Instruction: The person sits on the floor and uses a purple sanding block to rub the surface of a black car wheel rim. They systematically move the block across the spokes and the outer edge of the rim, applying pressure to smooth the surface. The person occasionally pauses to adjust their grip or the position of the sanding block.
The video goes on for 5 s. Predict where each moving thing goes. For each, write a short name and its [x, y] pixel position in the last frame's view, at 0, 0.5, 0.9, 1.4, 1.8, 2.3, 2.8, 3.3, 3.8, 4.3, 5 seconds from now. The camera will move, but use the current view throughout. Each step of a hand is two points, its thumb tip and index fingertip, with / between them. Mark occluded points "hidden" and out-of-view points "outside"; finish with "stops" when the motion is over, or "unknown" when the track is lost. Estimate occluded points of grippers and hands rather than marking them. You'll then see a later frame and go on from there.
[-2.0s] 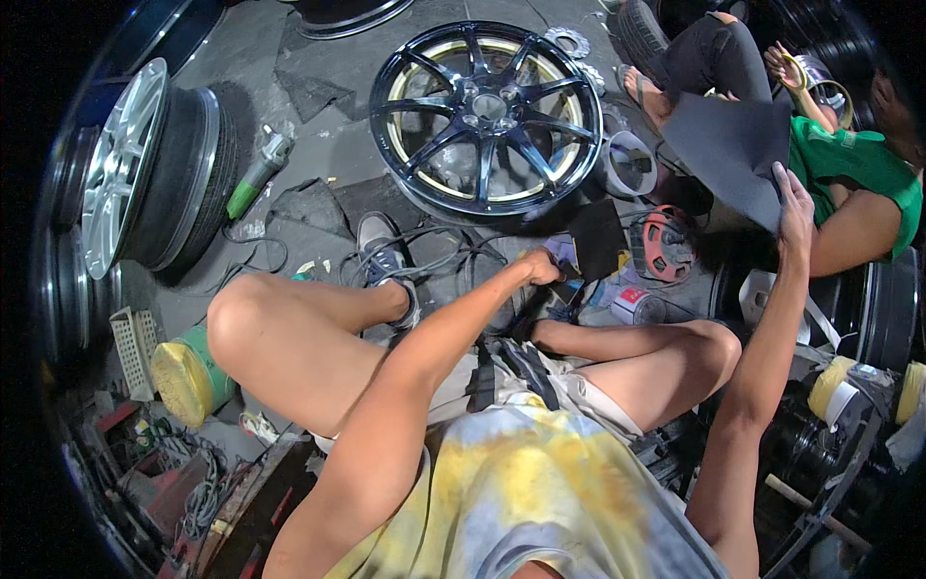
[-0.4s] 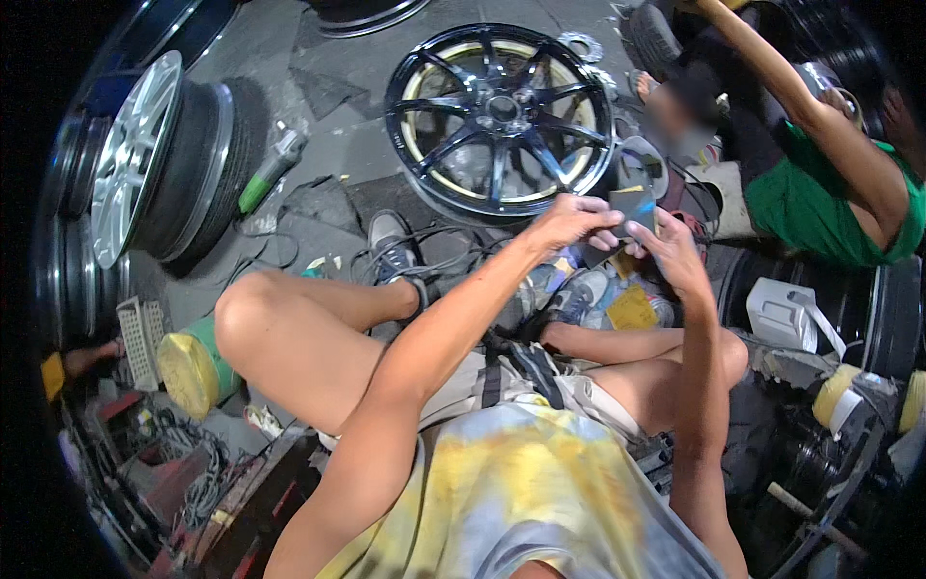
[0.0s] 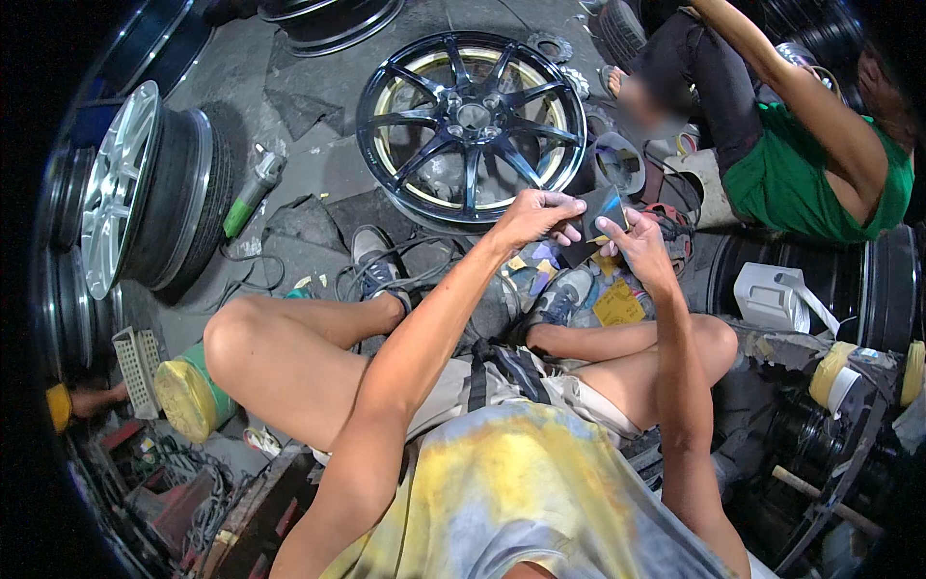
black car wheel rim: [472, 122] [472, 122] [472, 122] [469, 129] [466, 129] [456, 133] [454, 131] [462, 133] stops
blue sanding block wrapped in dark sandpaper: [603, 211] [586, 228] [548, 191] [472, 224] [460, 216] [450, 223] [453, 221] [467, 198] [470, 201] [466, 206] [468, 216]
left hand: [582, 205]/[582, 213] [571, 215]/[569, 221] [478, 111]/[470, 114] [432, 112]/[391, 128] [428, 110]/[387, 126] [411, 113]/[376, 127] [411, 110]/[374, 127] [419, 110]/[380, 128] [425, 107]/[380, 123] stops
right hand: [598, 223]/[597, 222] [600, 222]/[569, 223] [542, 204]/[542, 200] [470, 238]/[475, 215] [455, 235]/[455, 218] [447, 242]/[449, 227] [448, 237]/[453, 218] [462, 217]/[466, 200] [466, 213]/[470, 198] [465, 216]/[470, 201] [464, 223]/[466, 219]

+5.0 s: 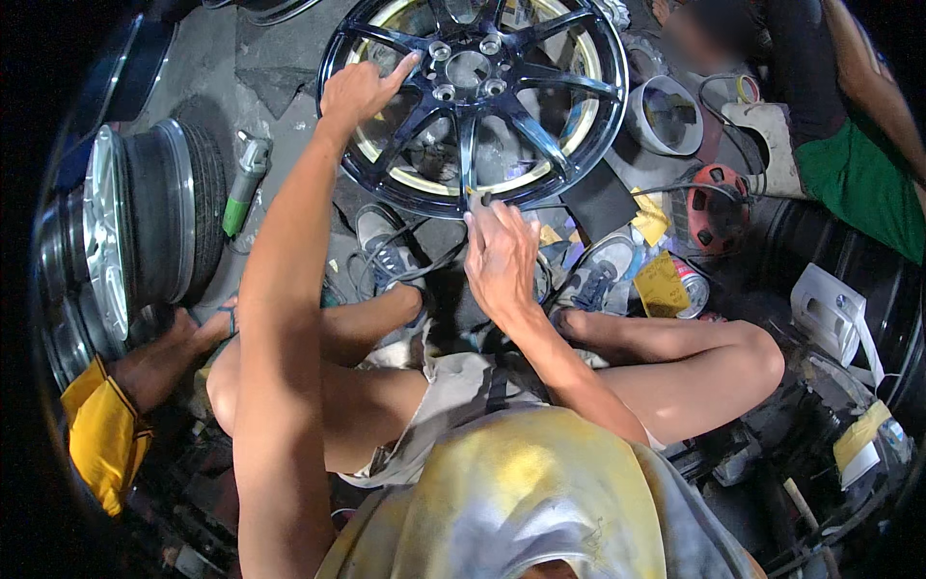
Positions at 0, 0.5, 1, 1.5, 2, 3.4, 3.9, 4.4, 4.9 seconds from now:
blue sanding block wrapped in dark sandpaper: [479, 201] [480, 202] [481, 155] [479, 160] [478, 197] [478, 164] [577, 166] [595, 167] [470, 193]
left hand: [417, 62]/[370, 88] [418, 62]/[371, 87] [420, 60]/[374, 84] [418, 61]/[371, 86] [416, 60]/[365, 85] [405, 61]/[362, 84] [473, 142]/[428, 152] [466, 165]/[425, 177] [400, 115]/[378, 129]
right hand: [474, 212]/[476, 204] [477, 213]/[480, 203] [481, 189]/[479, 165] [477, 192]/[475, 173] [474, 203]/[478, 206] [473, 181]/[474, 180] [577, 175]/[583, 162] [587, 179]/[596, 176] [475, 223]/[476, 194]

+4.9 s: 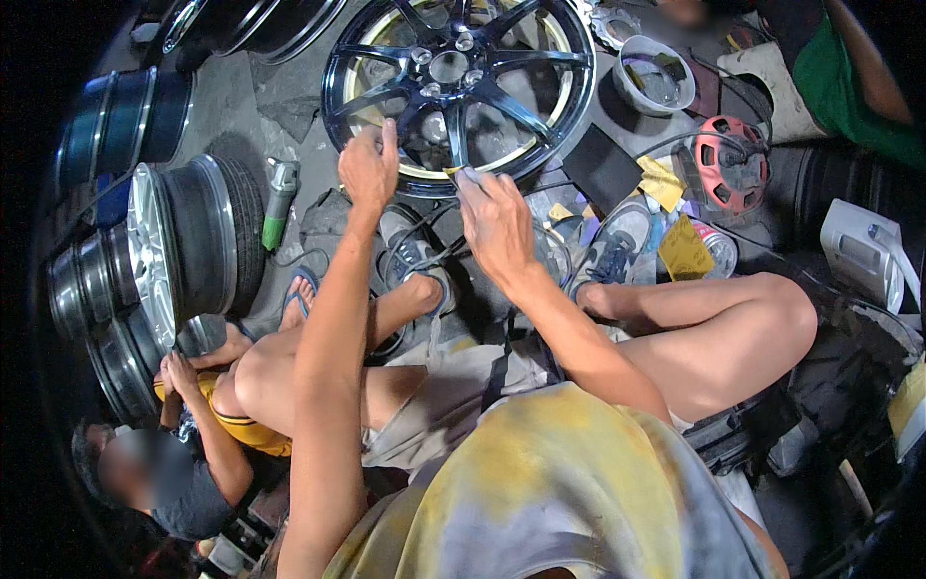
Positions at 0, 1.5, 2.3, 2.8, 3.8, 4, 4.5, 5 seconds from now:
blue sanding block wrapped in dark sandpaper: [462, 175] [452, 171] [464, 168] [468, 166] [464, 130] [472, 161] [476, 160] [462, 119]
left hand: [396, 120]/[383, 136] [413, 117]/[400, 137] [419, 112]/[412, 134] [406, 113]/[411, 133] [415, 110]/[419, 131] stops
right hand: [470, 202]/[467, 174] [481, 186]/[463, 160] [487, 181]/[466, 162] [479, 187]/[471, 159] [482, 161]/[472, 142] [485, 179]/[473, 158] [485, 180]/[478, 159] [470, 154]/[483, 144]

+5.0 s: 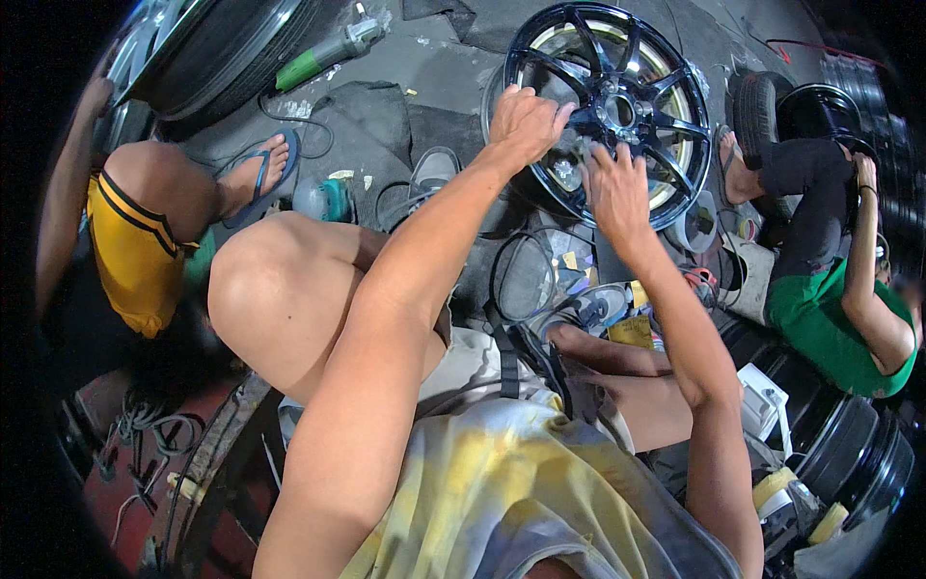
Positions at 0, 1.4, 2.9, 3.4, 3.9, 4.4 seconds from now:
blue sanding block wrapped in dark sandpaper: [593, 151] [575, 184] [634, 190] [621, 180] [654, 215] [634, 192]
left hand: [569, 108]/[543, 119] [572, 113]/[542, 119] [585, 186]/[558, 100] [574, 130]/[524, 121] [602, 148]/[567, 158] [602, 148]/[565, 155]
right hand: [578, 178]/[587, 178] [572, 209]/[577, 190] [624, 191]/[625, 186] [618, 173]/[630, 175] [640, 205]/[641, 207] [626, 194]/[638, 199]

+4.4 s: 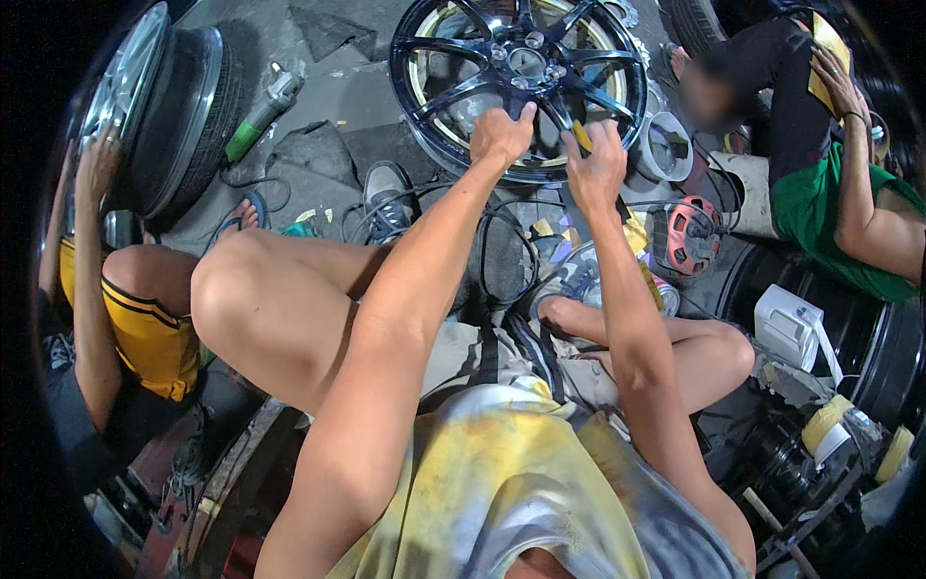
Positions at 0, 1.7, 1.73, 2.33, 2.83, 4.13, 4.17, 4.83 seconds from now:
blue sanding block wrapped in dark sandpaper: [579, 139] [590, 150] [589, 146] [563, 112] [594, 153] [601, 159] [601, 160] [577, 121]
right hand: [571, 144]/[585, 145] [575, 142]/[593, 142] [579, 148]/[596, 148] [555, 116]/[571, 114] [584, 157]/[599, 150] [590, 159]/[605, 159] [590, 160]/[605, 161] [568, 130]/[582, 126]

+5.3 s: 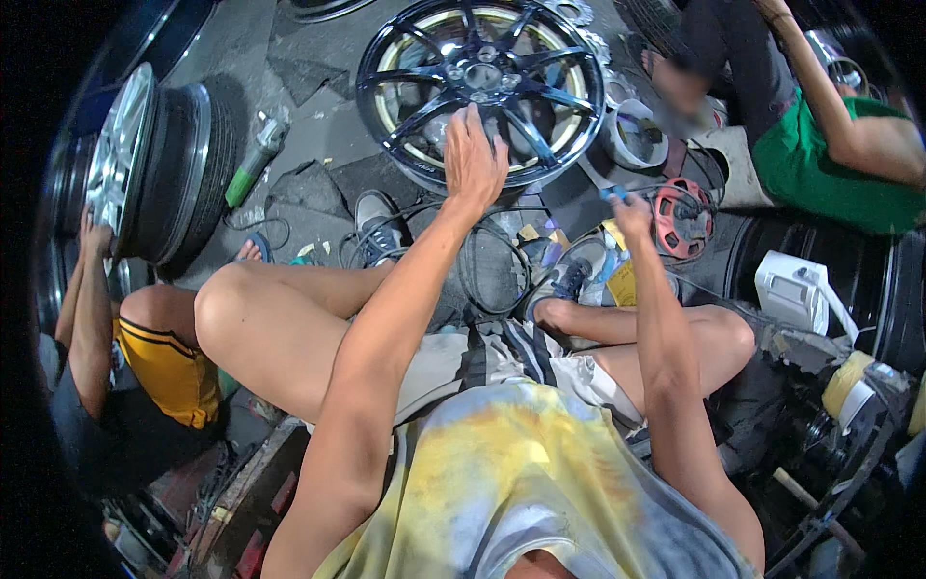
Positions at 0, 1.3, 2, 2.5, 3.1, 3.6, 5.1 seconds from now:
small black sandpaper sheet: [576, 207] [576, 181] [573, 235] stops
left hand: [500, 137]/[473, 106] [475, 278]/[473, 273] [524, 297]/[530, 284] [529, 306]/[536, 296] [521, 322]/[520, 321] [571, 265]/[565, 265] [549, 190]/[549, 147]
right hand: [608, 195]/[616, 198] [586, 182]/[589, 198] [598, 241]/[611, 235] [579, 171]/[589, 165] [540, 121]/[542, 116] [700, 120]/[692, 110] [619, 169]/[613, 175]

